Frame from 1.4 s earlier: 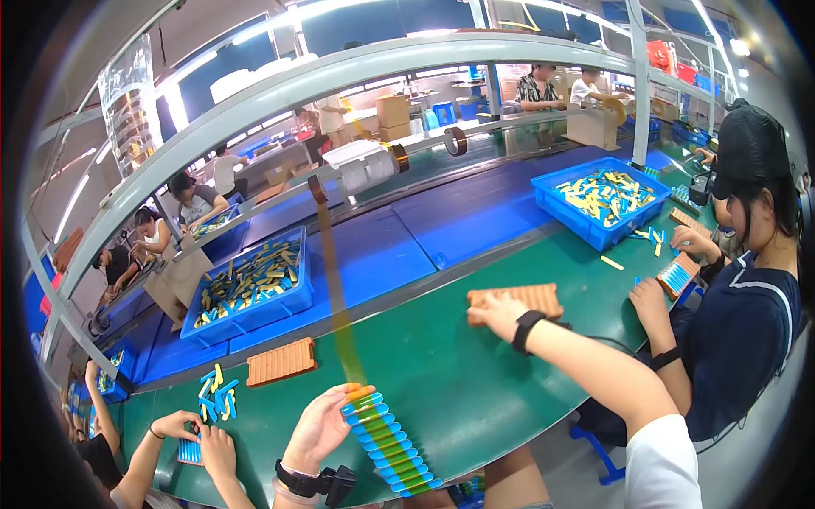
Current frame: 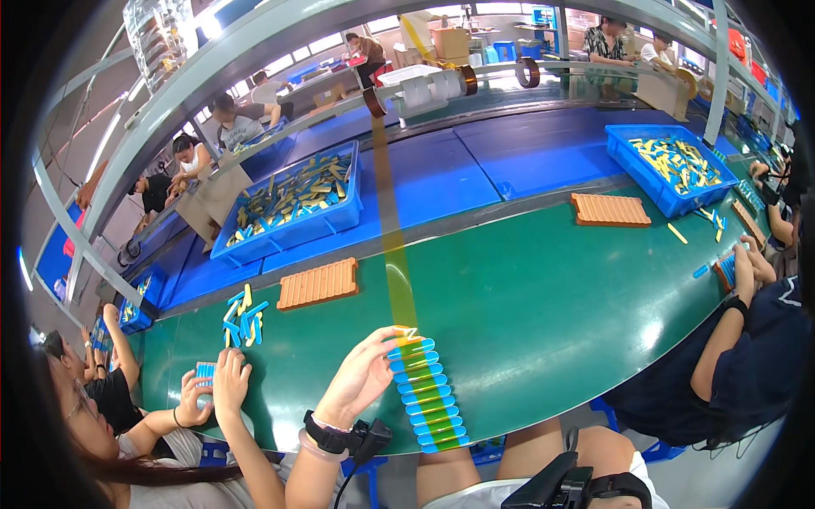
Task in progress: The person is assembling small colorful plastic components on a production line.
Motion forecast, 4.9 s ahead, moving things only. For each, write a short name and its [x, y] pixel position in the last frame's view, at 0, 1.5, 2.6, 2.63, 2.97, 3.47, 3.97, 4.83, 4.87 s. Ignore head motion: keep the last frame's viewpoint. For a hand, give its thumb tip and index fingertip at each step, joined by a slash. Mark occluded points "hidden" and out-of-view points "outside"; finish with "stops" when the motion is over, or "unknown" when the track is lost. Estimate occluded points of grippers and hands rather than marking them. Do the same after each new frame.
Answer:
yellow tape strip with blue plastic pieces: [427, 394] [430, 395] [433, 399] [434, 399] [436, 392] [427, 392] [468, 403] [448, 443] [447, 446]
orange grooved tray: [727, 268] [727, 268] [727, 268] [727, 268] [727, 268] [727, 268] [727, 268] [603, 319] [604, 318]
left hand: [393, 340]/[408, 329] [399, 339]/[415, 328] [401, 341]/[417, 332] [404, 341]/[420, 333] [418, 340]/[429, 344] [403, 346]/[409, 345] [458, 413]/[465, 412] [443, 442]/[443, 441] [443, 443]/[442, 442]

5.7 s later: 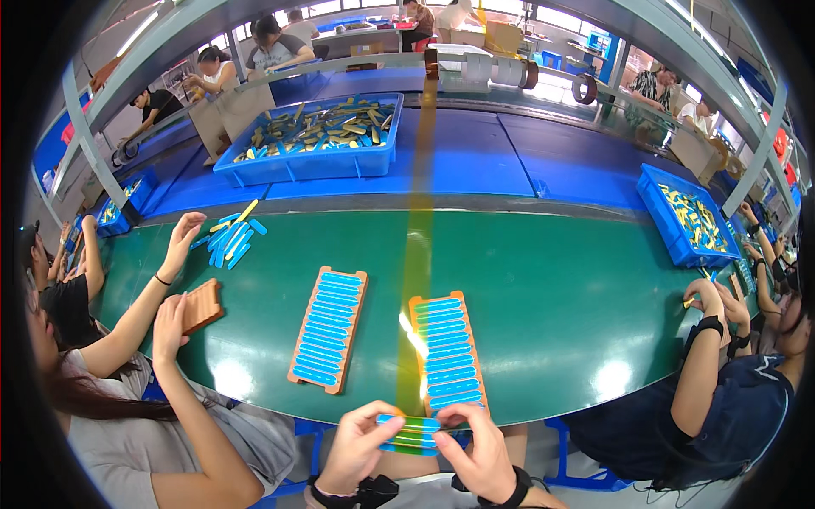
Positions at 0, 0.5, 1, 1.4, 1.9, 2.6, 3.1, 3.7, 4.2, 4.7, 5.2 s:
yellow tape strip with blue plastic pieces: [414, 434] [467, 457] [475, 457] [475, 462] [471, 458] [470, 453] [466, 398] [462, 369] [468, 372] [470, 374] [445, 350]
orange grooved tray: [447, 352] [447, 352] [450, 364] [471, 369] [473, 365] [473, 367] [473, 367] [473, 367] [473, 367] [473, 367] [492, 380]
left hand: [398, 422]/[403, 418] [462, 462]/[460, 459] [442, 437]/[423, 393] [456, 451]/[443, 404] [450, 446]/[450, 409] [444, 452]/[454, 447] [449, 458]/[462, 447] [454, 242]/[438, 237] [463, 251]/[473, 257] [469, 255]/[452, 258] [405, 268]/[421, 253]
right hand: [434, 433]/[454, 405] [477, 459]/[478, 456] [488, 449]/[499, 434] [496, 442]/[509, 429] [495, 436]/[512, 428] [505, 436]/[521, 428] [477, 404]/[502, 392] [467, 400]/[494, 387] [451, 362]/[478, 346] [481, 283]/[495, 274] [466, 347]/[476, 296]

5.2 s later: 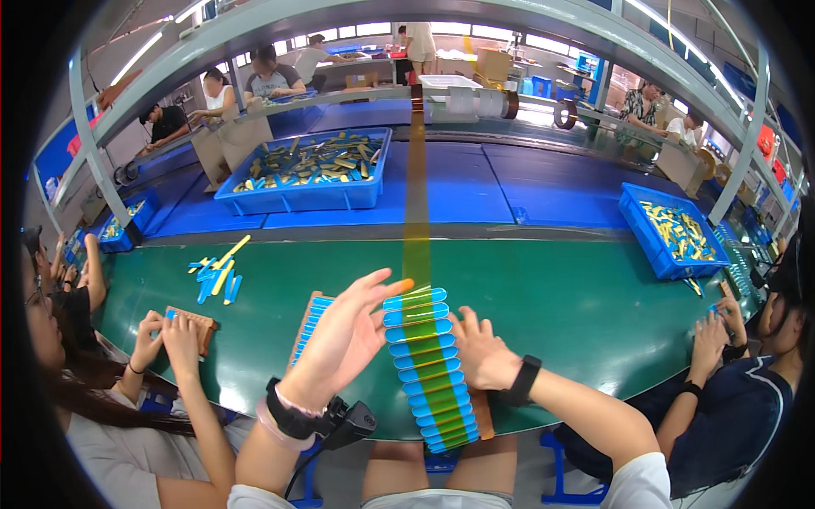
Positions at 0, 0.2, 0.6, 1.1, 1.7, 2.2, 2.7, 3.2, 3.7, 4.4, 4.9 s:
yellow tape strip with blue plastic pieces: [429, 369] [432, 389] [432, 389] [428, 392] [453, 394] [462, 463] [462, 463] [463, 458] [464, 457] [459, 414] [459, 400]
orange grooved tray: [471, 394] [475, 409] [570, 275] [591, 250] stops
orange grooved tray: [311, 328] [311, 328] [318, 349] [332, 353] [429, 359] [441, 371] [453, 376] stops
left hand: [384, 290]/[400, 278] [352, 359]/[339, 319] [303, 407]/[285, 371] [323, 411]/[306, 376] [420, 429]/[407, 393] [433, 443]/[414, 406] [434, 457]/[429, 416] [431, 451]/[422, 414] [435, 455]/[438, 451] [425, 456]/[434, 450] [410, 441]/[424, 435]
right hand: [449, 366]/[458, 318] [445, 379]/[446, 329] [564, 289]/[538, 273] [424, 331]/[444, 329] [476, 356]/[472, 364] [465, 457]/[467, 446] [478, 448]/[498, 440] [479, 444]/[500, 438] [485, 443]/[502, 438] [467, 419]/[493, 409] [465, 420]/[492, 409]

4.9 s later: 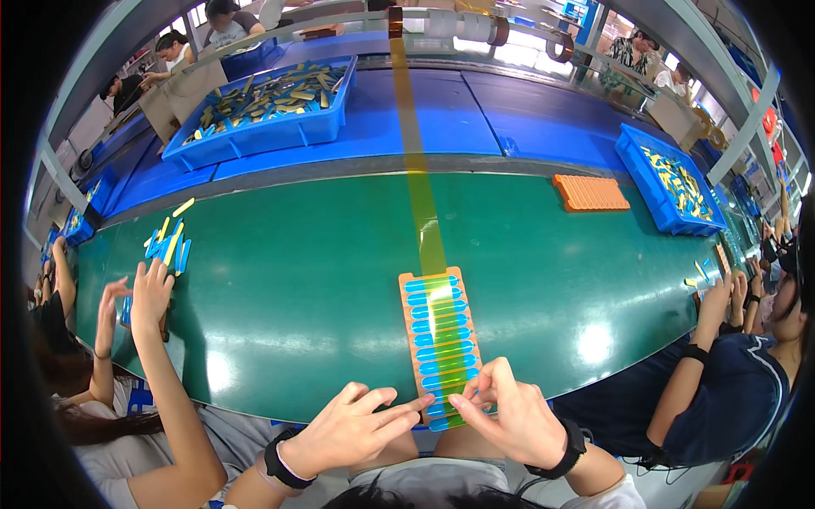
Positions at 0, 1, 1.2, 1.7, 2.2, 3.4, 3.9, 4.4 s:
yellow tape strip with blue plastic pieces: [444, 369] [443, 353] [445, 352] [444, 353] [449, 356] [450, 347] [432, 349] [419, 363]
orange grooved tray: [439, 345] [439, 345] [439, 345] [439, 345] [439, 345] [310, 253] [254, 207] [254, 207]
left hand: [390, 424]/[406, 417] [393, 294]/[406, 265] [420, 192]/[412, 202] [429, 207]/[439, 216] [432, 225]/[439, 234] [304, 284]/[333, 236] [345, 228]/[353, 231] [404, 265]/[398, 270]
right hand: [453, 403]/[485, 389] [449, 407]/[477, 388] [449, 409]/[474, 391] [430, 373]/[454, 351] [422, 258]/[439, 247] [476, 277]/[454, 279] [446, 271]/[424, 280] [423, 257]/[423, 286]

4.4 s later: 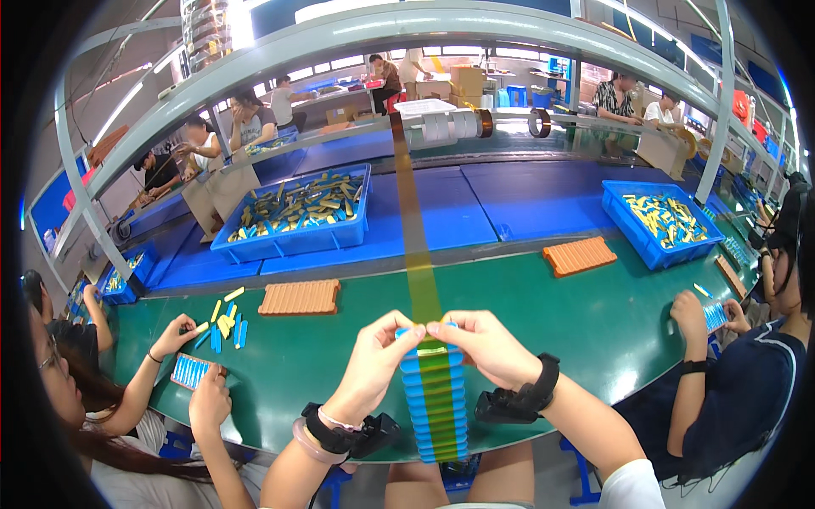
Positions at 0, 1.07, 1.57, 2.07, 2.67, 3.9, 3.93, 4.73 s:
yellow tape strip with blue plastic pieces: [436, 397] [471, 447] [481, 439] [490, 435] [463, 443] [353, 457] [355, 459] [470, 486]
orange grooved tray: [713, 317] [713, 317] [713, 317] [713, 317] [713, 317] [422, 401] stops
left hand: [421, 330]/[417, 334] [441, 469]/[460, 474] [447, 461]/[453, 449] [443, 453]/[442, 442] [438, 458]/[435, 442] [338, 445]/[345, 439] [342, 445]/[349, 441] [443, 484]/[433, 475]
right hand: [432, 324]/[435, 344] [475, 442]/[473, 447] [491, 432]/[483, 435] [498, 428]/[492, 433] [472, 439]/[463, 442] [423, 466]/[456, 421] [424, 465]/[452, 423] [477, 488]/[477, 485]

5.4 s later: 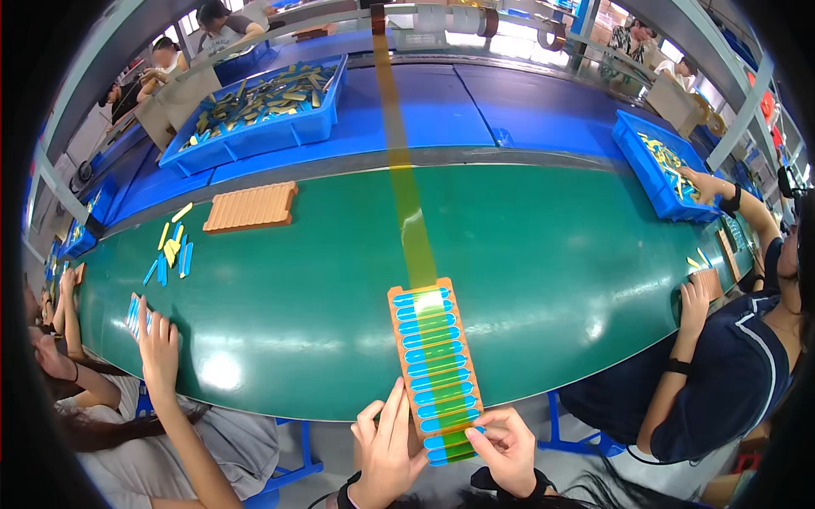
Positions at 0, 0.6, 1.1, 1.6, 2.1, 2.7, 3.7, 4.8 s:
yellow tape strip with blue plastic pieces: [453, 444] [455, 434] [446, 377] [440, 357] [443, 352] stops
orange grooved tray: [434, 356] [442, 348] [442, 348] [442, 348] [442, 348] [442, 348] [442, 348] [572, 202]
left hand: [436, 442]/[406, 395] [423, 441]/[429, 444] [421, 440]/[424, 439] [420, 439]/[428, 438] [396, 422]/[415, 410] [424, 203]/[421, 213] [430, 229]/[406, 234] [268, 368]/[246, 331]
right hand: [471, 435]/[480, 421] [472, 424]/[491, 413] [516, 403]/[531, 391] [453, 406]/[481, 384] [450, 404]/[479, 382] [442, 406]/[468, 385] [464, 262]/[481, 246] [564, 218]/[533, 201]

